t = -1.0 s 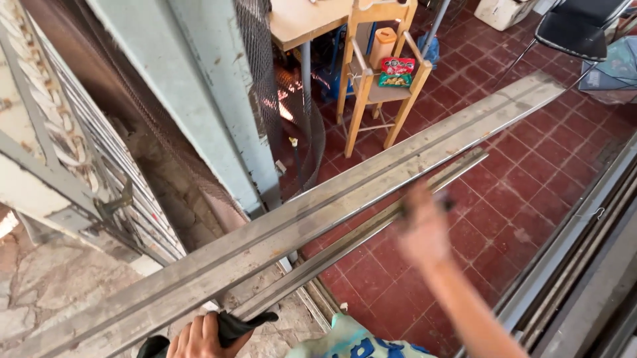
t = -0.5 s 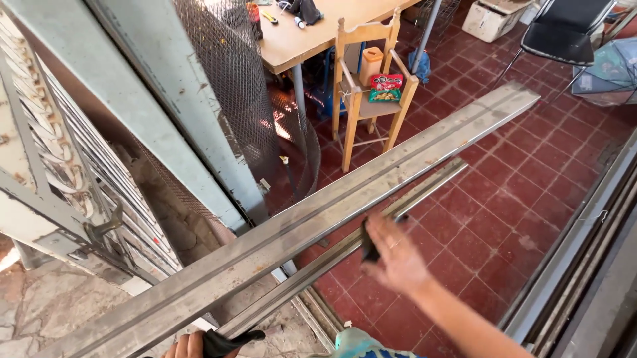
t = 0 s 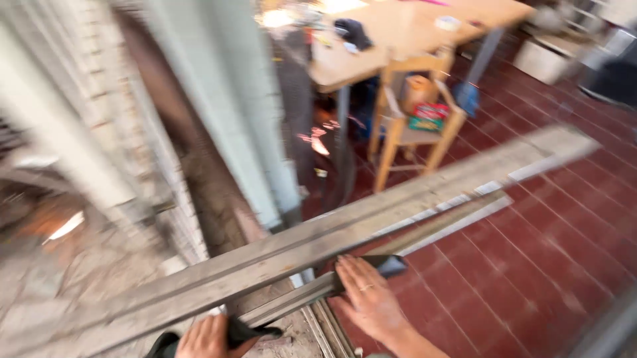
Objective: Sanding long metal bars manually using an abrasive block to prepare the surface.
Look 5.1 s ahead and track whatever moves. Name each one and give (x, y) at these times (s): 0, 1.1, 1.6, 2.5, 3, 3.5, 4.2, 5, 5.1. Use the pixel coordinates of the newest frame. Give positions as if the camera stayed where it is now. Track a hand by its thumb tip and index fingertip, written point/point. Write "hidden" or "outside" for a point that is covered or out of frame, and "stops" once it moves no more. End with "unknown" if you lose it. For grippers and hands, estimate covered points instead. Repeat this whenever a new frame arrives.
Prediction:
black sandpaper sheet: (370, 271) outside outside outside outside outside outside outside outside
left hand: (263, 330)/(224, 318) outside outside outside outside outside outside outside outside
right hand: (329, 298)/(339, 266) outside outside outside outside unknown

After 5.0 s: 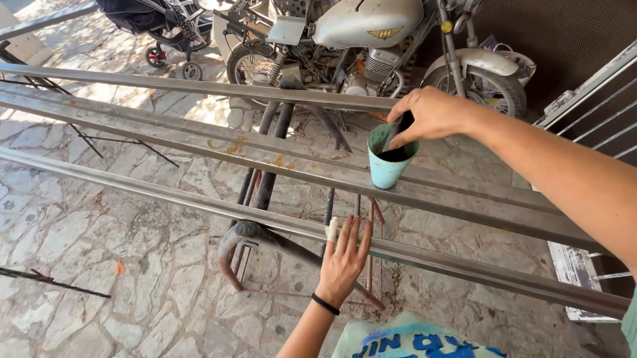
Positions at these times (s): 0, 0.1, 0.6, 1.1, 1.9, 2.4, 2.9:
black sandpaper sheet: (397, 134) (399, 130) (459, 126) outside outside outside outside
left hand: (361, 245)/(369, 224) (361, 252)/(368, 226) (428, 281)/(420, 257) outside/(615, 355) outside outside outside
right hand: (390, 151)/(389, 126) (395, 148)/(390, 119) (478, 92)/(474, 100) outside outside unknown

